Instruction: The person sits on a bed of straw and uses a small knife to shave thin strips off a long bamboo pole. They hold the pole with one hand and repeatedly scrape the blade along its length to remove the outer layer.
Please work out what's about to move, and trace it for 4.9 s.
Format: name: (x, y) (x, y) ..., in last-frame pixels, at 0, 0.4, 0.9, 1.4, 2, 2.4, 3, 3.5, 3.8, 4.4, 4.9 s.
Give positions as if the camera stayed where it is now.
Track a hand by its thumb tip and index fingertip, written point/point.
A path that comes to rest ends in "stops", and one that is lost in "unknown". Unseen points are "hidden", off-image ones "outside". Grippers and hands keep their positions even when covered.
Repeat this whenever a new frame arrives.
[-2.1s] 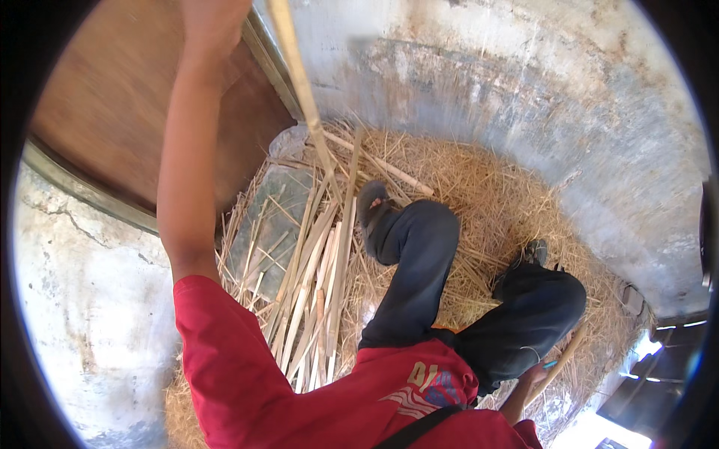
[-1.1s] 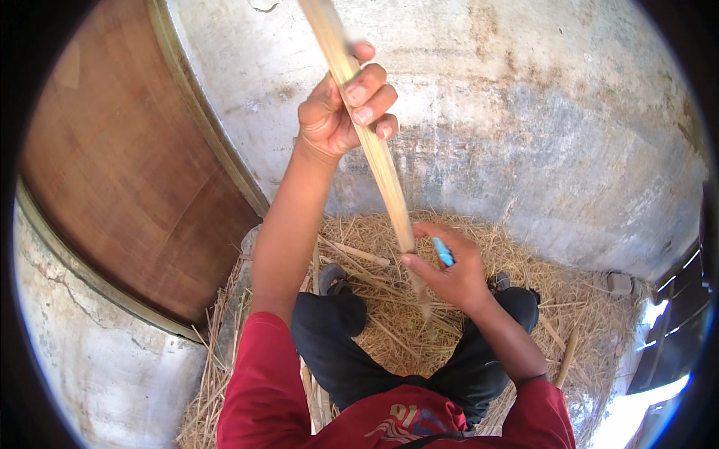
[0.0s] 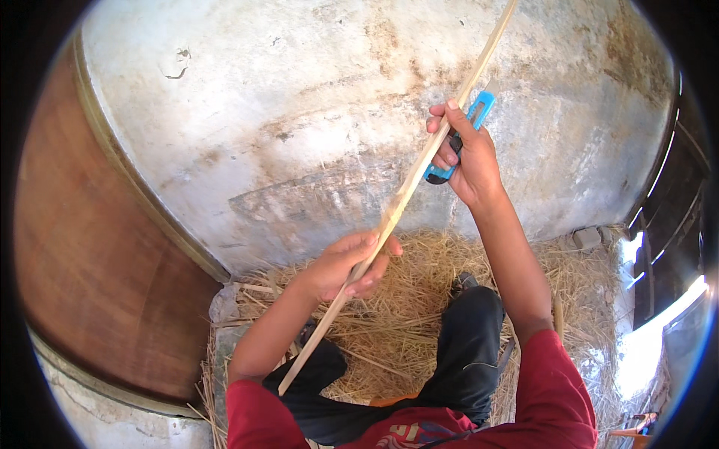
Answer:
long flat bamboo strip: (395, 211) (393, 264) (406, 288) (377, 324) (370, 331) (374, 345) (402, 382) (365, 350) (354, 324) (344, 318) (352, 312)
blue utility knife: (466, 129) (442, 199) (432, 289) (397, 323) (394, 302) (405, 265) (406, 257) (406, 251) (380, 314) (388, 286) (391, 289)
left hand: (369, 231)/(402, 249) (386, 277)/(401, 288) (410, 302)/(414, 306) (380, 345)/(386, 344) (376, 350)/(383, 347) (379, 370)/(386, 367) (376, 435)/(379, 429) (367, 383)/(372, 382) (359, 343)/(363, 342) (331, 313)/(354, 330) (342, 302)/(361, 320)
right hand: (453, 104)/(435, 112) (430, 189)/(414, 203) (420, 302)/(449, 290) (392, 341)/(417, 313) (391, 317)/(416, 291) (396, 274)/(426, 257) (459, 169)/(472, 189) (398, 262)/(420, 252) (378, 332)/(399, 307) (376, 298)/(398, 285) (380, 302)/(404, 288)

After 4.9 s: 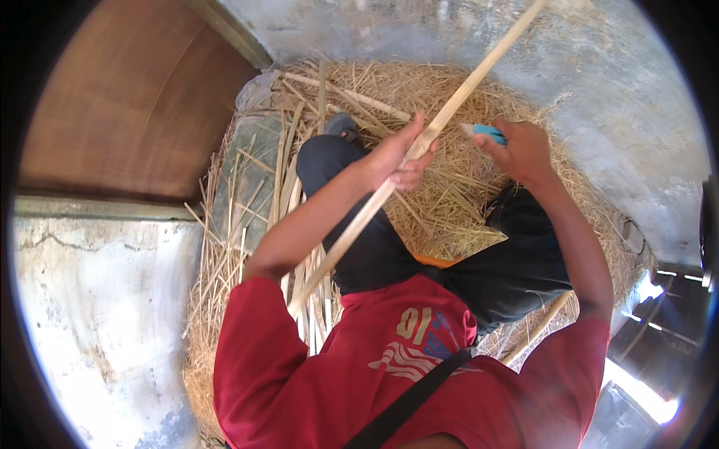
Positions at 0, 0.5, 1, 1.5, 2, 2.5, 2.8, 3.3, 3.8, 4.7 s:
long flat bamboo strip: (427, 135) (449, 168) (450, 179) (444, 191) (440, 223) (418, 206) (439, 164) (448, 157) (449, 156) (440, 222)
blue utility knife: (486, 134) (467, 176) (507, 118) (508, 122) (559, 88) (525, 116) (494, 141) (465, 164) (481, 134) (547, 99)
left hand: (419, 118)/(433, 151) (446, 191)/(452, 192) (444, 208)/(448, 210) (437, 227)/(435, 231) (416, 274)/(414, 273) (407, 244)/(408, 246) (431, 189)/(429, 192) (442, 183)/(452, 182) (446, 185)/(448, 187) (421, 270)/(422, 267)
right hand: (471, 142)/(498, 141) (453, 192)/(490, 177) (493, 123)/(522, 130) (493, 136)/(526, 124) (546, 85)/(568, 96) (574, 92)/(580, 129) (481, 150)/(514, 160) (455, 185)/(493, 170) (467, 148)/(501, 145) (535, 101)/(557, 108)

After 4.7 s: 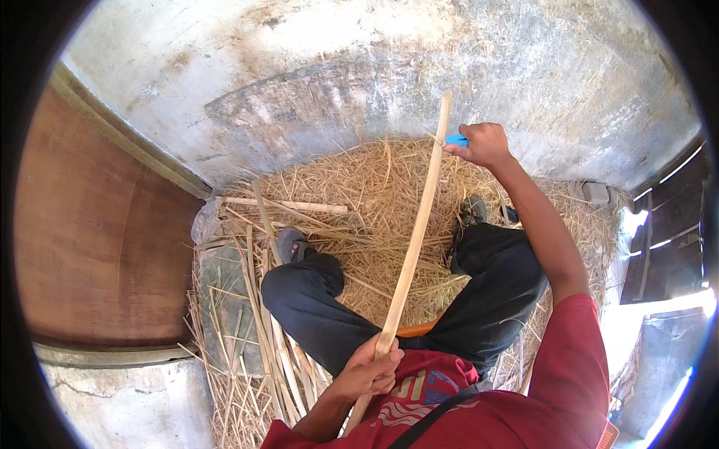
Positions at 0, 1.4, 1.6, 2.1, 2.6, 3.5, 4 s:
long flat bamboo strip: (395, 310) (379, 249) (382, 255) (401, 279) (402, 327) (386, 273) (386, 261)
blue utility knife: (455, 140) (403, 202) (406, 205) (445, 154) (475, 143) (451, 174) (414, 254)
left hand: (395, 356)/(396, 351) (377, 276)/(382, 273) (378, 284)/(383, 280) (395, 317)/(401, 316) (389, 381)/(388, 382) (390, 293)/(392, 297) (390, 291)/(393, 296)
right hand: (445, 150)/(468, 142) (392, 224)/(427, 201) (395, 227)/(430, 207) (432, 166)/(459, 159) (462, 149)/(487, 147) (431, 180)/(469, 191) (406, 275)/(442, 249)

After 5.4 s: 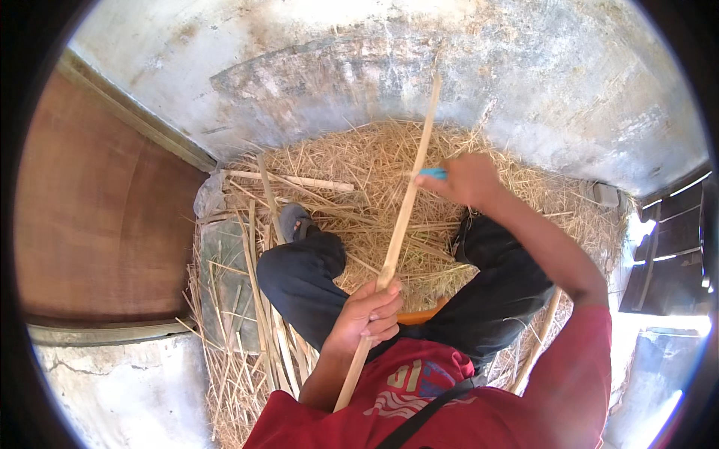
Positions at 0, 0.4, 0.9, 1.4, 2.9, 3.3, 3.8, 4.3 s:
long flat bamboo strip: (392, 256) (390, 271) (406, 303) (393, 313) (381, 267) (401, 295) (388, 304) (376, 257)
blue utility knife: (433, 174) (435, 175) (485, 134) (479, 108) (407, 246) (476, 125) (442, 182) (395, 253)
left hand: (391, 283)/(393, 288) (392, 300)/(391, 307) (399, 354)/(396, 352) (387, 368)/(383, 365) (388, 292)/(388, 301) (405, 332)/(402, 336) (386, 351)/(386, 348) (374, 287)/(384, 272)
right hand: (417, 185)/(453, 186) (420, 188)/(453, 181) (471, 143)/(495, 140) (473, 103)/(494, 107) (395, 259)/(434, 237) (456, 132)/(489, 140) (505, 122)/(523, 147) (387, 278)/(419, 246)

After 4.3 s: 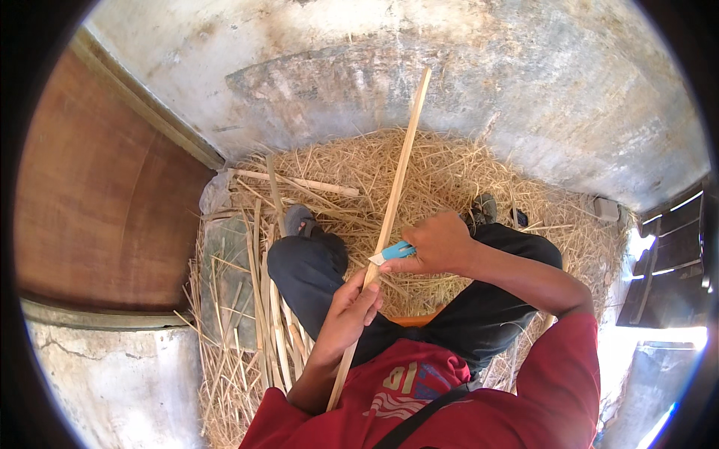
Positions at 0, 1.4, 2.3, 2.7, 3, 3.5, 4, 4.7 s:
long flat bamboo strip: (379, 254) (371, 262) (380, 278) (377, 266) (378, 266) (386, 292) (386, 296) (396, 265)
blue utility knife: (397, 251) (393, 257) (419, 219) (399, 259) (402, 252) (445, 182) (455, 164) (471, 171)
left hand: (376, 282)/(386, 269) (371, 301)/(361, 272) (374, 316)/(368, 287) (372, 304)/(363, 275) (375, 299)/(365, 270) (378, 326)/(374, 297) (378, 334)/(375, 305) (379, 294)/(400, 297)
right hand: (388, 275)/(420, 247) (381, 273)/(416, 253) (402, 230)/(441, 223) (385, 280)/(421, 267) (390, 264)/(425, 251) (421, 194)/(451, 205) (436, 166)/(464, 184) (452, 176)/(479, 185)

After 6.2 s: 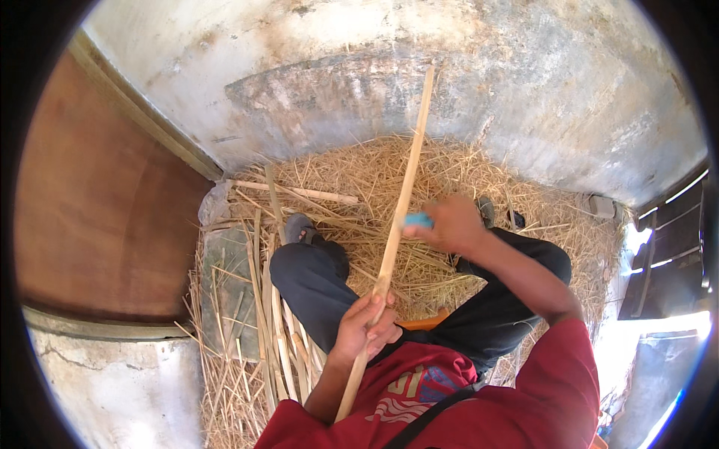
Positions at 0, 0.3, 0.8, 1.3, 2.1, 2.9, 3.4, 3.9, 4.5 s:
long flat bamboo strip: (388, 265) (401, 279) (409, 303) (389, 251) (402, 265) (407, 303) (382, 261) (396, 250) (386, 245)
blue utility knife: (418, 221) (453, 156) (435, 201) (411, 255) (446, 172) (495, 107) (477, 151) (436, 163) (410, 216)
left hand: (377, 295)/(393, 302) (387, 308)/(401, 316) (388, 352)/(399, 357) (378, 278)/(393, 286) (390, 295)/(404, 304) (392, 352)/(401, 356) (373, 292)/(387, 298) (382, 280)/(397, 285) (373, 269)/(391, 273)
right hand: (405, 236)/(434, 222) (437, 158)/(464, 158) (520, 123)/(532, 148) (404, 278)/(437, 254) (431, 179)/(460, 171) (482, 101)/(502, 117) (457, 152)/(484, 165) (420, 173)/(451, 175) (400, 233)/(433, 210)

